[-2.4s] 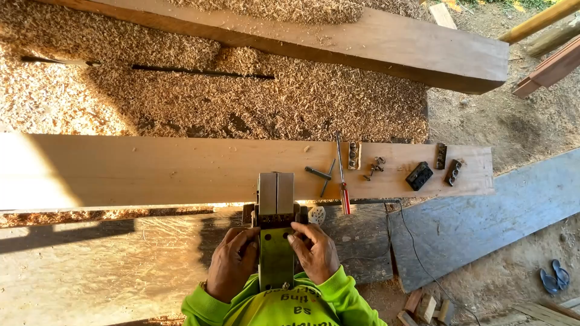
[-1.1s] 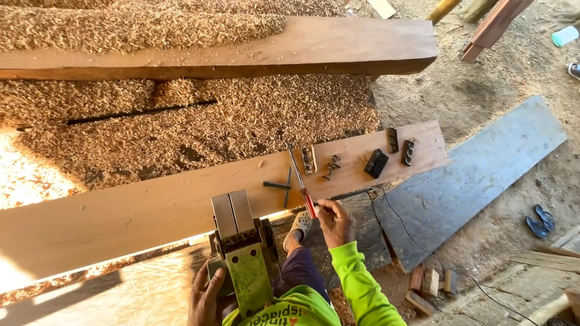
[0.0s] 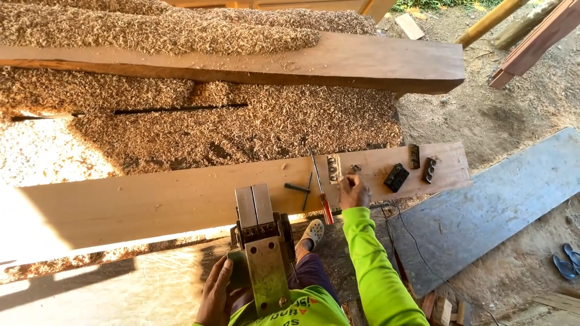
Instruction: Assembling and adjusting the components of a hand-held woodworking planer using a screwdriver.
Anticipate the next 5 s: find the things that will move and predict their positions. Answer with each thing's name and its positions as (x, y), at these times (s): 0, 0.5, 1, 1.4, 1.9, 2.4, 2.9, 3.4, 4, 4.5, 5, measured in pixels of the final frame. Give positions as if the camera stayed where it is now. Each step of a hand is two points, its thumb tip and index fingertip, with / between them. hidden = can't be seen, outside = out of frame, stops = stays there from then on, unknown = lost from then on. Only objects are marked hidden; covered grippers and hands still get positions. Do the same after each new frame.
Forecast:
metal blade clamp plate with three holes: (333, 169) (302, 213) (258, 207) (188, 163) (189, 196) (184, 188) (137, 194) (147, 209) (162, 224) (242, 260) (265, 256)
left hand: (225, 262)/(231, 255) (200, 254)/(204, 245) (217, 261)/(220, 252) (198, 267)/(199, 257) (199, 237)/(171, 226) (207, 196)/(173, 174) (164, 211)/(145, 203) (152, 219)/(142, 210) (152, 234)/(140, 231) (227, 272)/(222, 260) (248, 274)/(242, 264)
right hand: (342, 179)/(341, 181) (320, 221)/(319, 224) (279, 220)/(279, 220) (202, 178)/(203, 175) (244, 173)/(245, 164) (335, 223)/(337, 216) (337, 230)/(337, 224) (333, 231)/(329, 222) (323, 237)/(320, 229) (298, 262)/(296, 254) (289, 262)/(292, 258)

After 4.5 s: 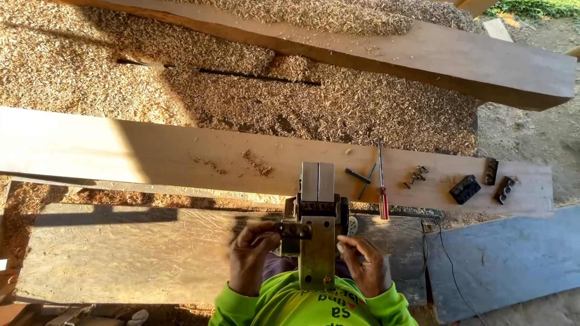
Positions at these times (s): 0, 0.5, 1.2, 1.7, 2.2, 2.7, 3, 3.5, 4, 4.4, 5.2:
metal blade clamp plate with three holes: (292, 230) (312, 232) (315, 212) stops
small metal bolt: (407, 185) (407, 185) (407, 185) (407, 185) (407, 185) (407, 185) (407, 185) (407, 185) (405, 186) (406, 194) (330, 210)
left hand: (274, 238)/(271, 226) (292, 245)/(288, 234) (297, 225)/(296, 216) (296, 227)/(295, 216) (295, 227)/(296, 217) (294, 227)/(296, 218) (294, 227)/(295, 218) (288, 220)/(279, 204) (295, 212)/(285, 194) (299, 212)/(293, 196) (300, 213)/(293, 195)
right hand: (341, 247)/(340, 239) (332, 244)/(336, 242) (335, 219)/(339, 217) (335, 220)/(338, 217) (326, 229)/(329, 214) (325, 230)/(326, 214) (325, 230)/(326, 214) (380, 206)/(381, 201) (405, 190)/(408, 192) (408, 199)/(409, 201) (334, 219)/(333, 209)

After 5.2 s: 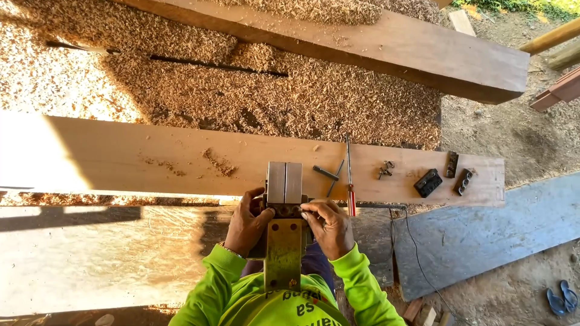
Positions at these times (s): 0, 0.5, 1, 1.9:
metal blade clamp plate with three holes: (285, 211) (286, 211) (277, 209) (276, 203)

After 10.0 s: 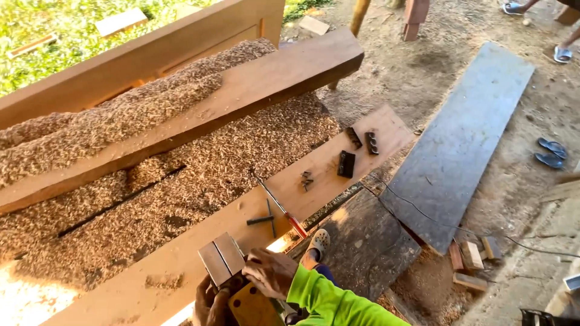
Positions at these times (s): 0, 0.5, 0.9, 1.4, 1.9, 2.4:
metal blade clamp plate with three holes: (236, 283) (238, 278) stops
right hand: (246, 278)/(249, 273) (247, 274)/(249, 269) (248, 271)/(251, 266) (250, 272)/(253, 267) (250, 266)/(254, 262) (304, 186)/(304, 177)

